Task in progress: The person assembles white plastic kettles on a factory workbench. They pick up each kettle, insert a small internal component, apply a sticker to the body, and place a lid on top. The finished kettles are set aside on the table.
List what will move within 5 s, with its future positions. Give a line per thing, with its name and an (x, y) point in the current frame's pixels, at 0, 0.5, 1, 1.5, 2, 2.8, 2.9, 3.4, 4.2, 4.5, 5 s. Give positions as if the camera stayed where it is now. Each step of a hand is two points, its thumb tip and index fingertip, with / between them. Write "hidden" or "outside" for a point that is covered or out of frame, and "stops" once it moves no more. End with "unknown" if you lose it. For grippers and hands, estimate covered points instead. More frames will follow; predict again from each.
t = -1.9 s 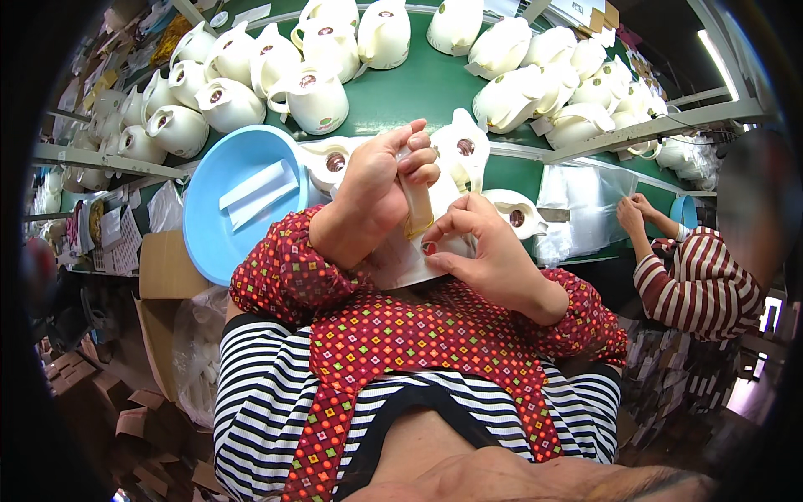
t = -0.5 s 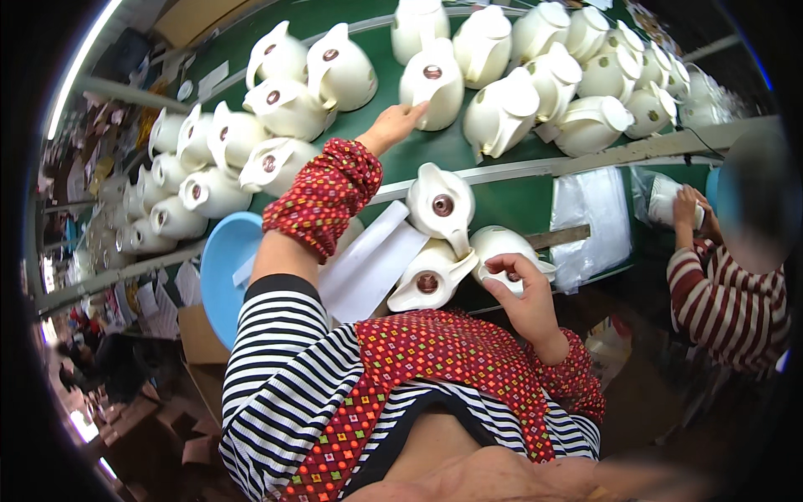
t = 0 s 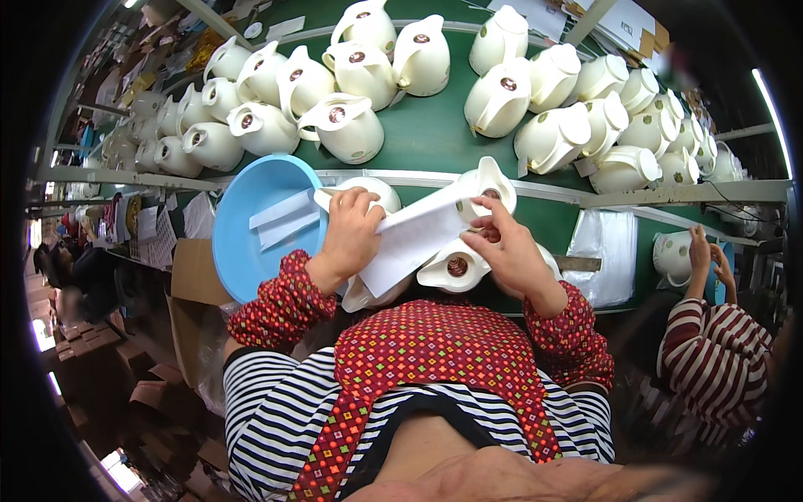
sheet of stickers: (418, 235) (409, 258) (401, 257) (353, 291) (346, 303) (377, 322) (376, 322) (375, 320) (386, 276) (387, 267) (387, 267)
left hand: (375, 232)/(380, 214) (391, 308)/(373, 248) (367, 279)/(359, 254) (324, 268)/(324, 257) (319, 277)/(332, 264) (347, 295)/(362, 280) (340, 292)/(361, 278) (339, 275)/(373, 270) (351, 241)/(371, 251) (344, 180)/(327, 159) (428, 75)/(409, 73)
right hand: (467, 235)/(479, 199) (460, 263)/(454, 226) (450, 275)/(465, 221) (390, 278)/(393, 267) (388, 275)/(379, 249) (393, 288)/(381, 274) (394, 290)/(382, 282) (382, 286)/(356, 266) (387, 293)/(377, 257) (458, 263)/(503, 211) (532, 284)/(588, 252)

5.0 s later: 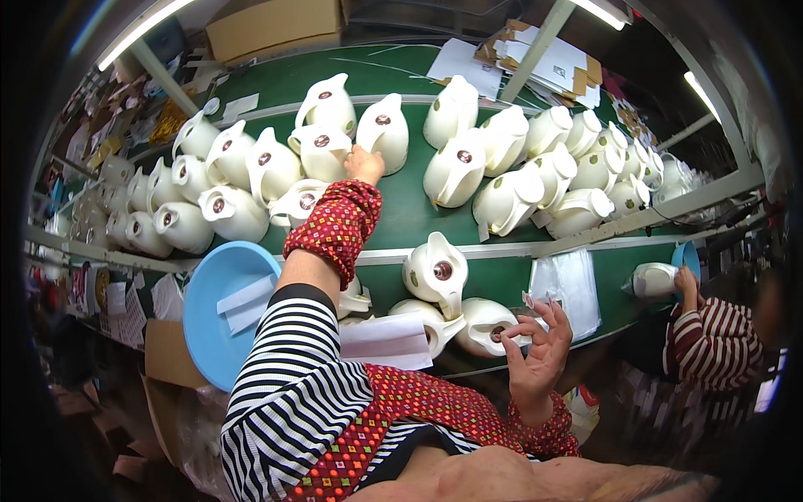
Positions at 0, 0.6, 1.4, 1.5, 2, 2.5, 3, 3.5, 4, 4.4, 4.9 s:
white plastic kettle: (383, 136) (377, 221) (376, 404) (375, 405) (372, 400) (371, 395) (386, 378) (392, 125) (407, 131) (399, 133) (399, 133)
white plastic kettle: (301, 205) (301, 205) (301, 205) (301, 205) (301, 205) (301, 205) (301, 205) (301, 205) (301, 205) (308, 216) (321, 220)
small red and green sticker: hidden (495, 365) (390, 444) (388, 444) (378, 438) (390, 408) (395, 401) hidden hidden hidden hidden
left hand: (375, 153)/(358, 152) (298, 170)/(319, 179) (361, 309)/(372, 305) (359, 310)/(371, 306) (354, 308)/(368, 299) (359, 301)/(369, 299) (364, 286)/(380, 284) (396, 124)/(405, 150) (405, 155)/(393, 150) (277, 223)/(274, 211) (304, 246)/(299, 234)
right hand: (502, 341)/(548, 303) (498, 355)/(564, 311) (401, 435)/(394, 400) (399, 435)/(387, 403) (393, 429)/(367, 409) (373, 438)/(339, 414) (381, 379)/(440, 303) (463, 354)/(528, 304) (481, 342)/(527, 298) (471, 337)/(509, 288) (443, 364)/(480, 314)

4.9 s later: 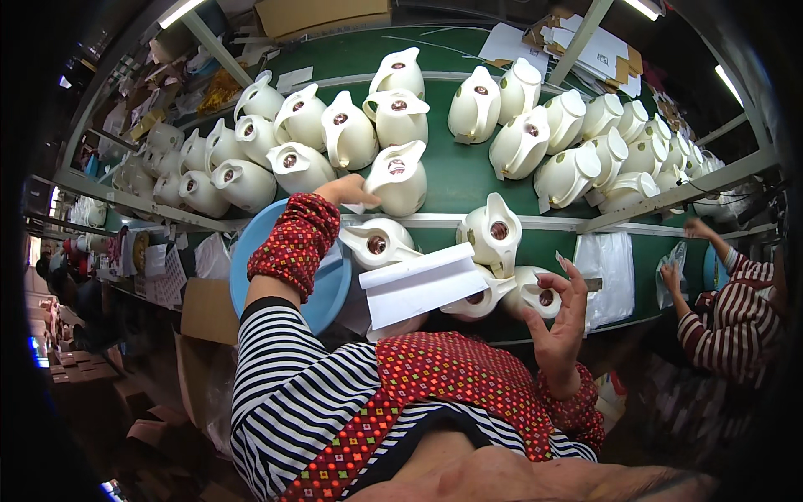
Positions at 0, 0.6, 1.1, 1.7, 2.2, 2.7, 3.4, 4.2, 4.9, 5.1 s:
white plastic kettle: (397, 179) (401, 179) (398, 175) (457, 277) (430, 307) (431, 313) (453, 290) (478, 127) (487, 164) (487, 164)
left hand: (375, 205)/(368, 194) (389, 208)/(384, 188) (406, 159)/(406, 162) (433, 215)/(460, 214) (430, 260)/(467, 258) (442, 274)/(481, 277) (438, 277)/(468, 288) (457, 135)/(469, 168) (425, 127)/(404, 122) (389, 92)/(368, 95)
right hand: (524, 310)/(562, 262) (504, 317)/(540, 269) (506, 305)/(545, 252) (480, 320)/(508, 254) (460, 348)/(480, 288) (458, 346)/(473, 300) (459, 327)/(516, 308) (523, 300)/(576, 257) (531, 278)/(545, 253) (523, 279)/(535, 253)

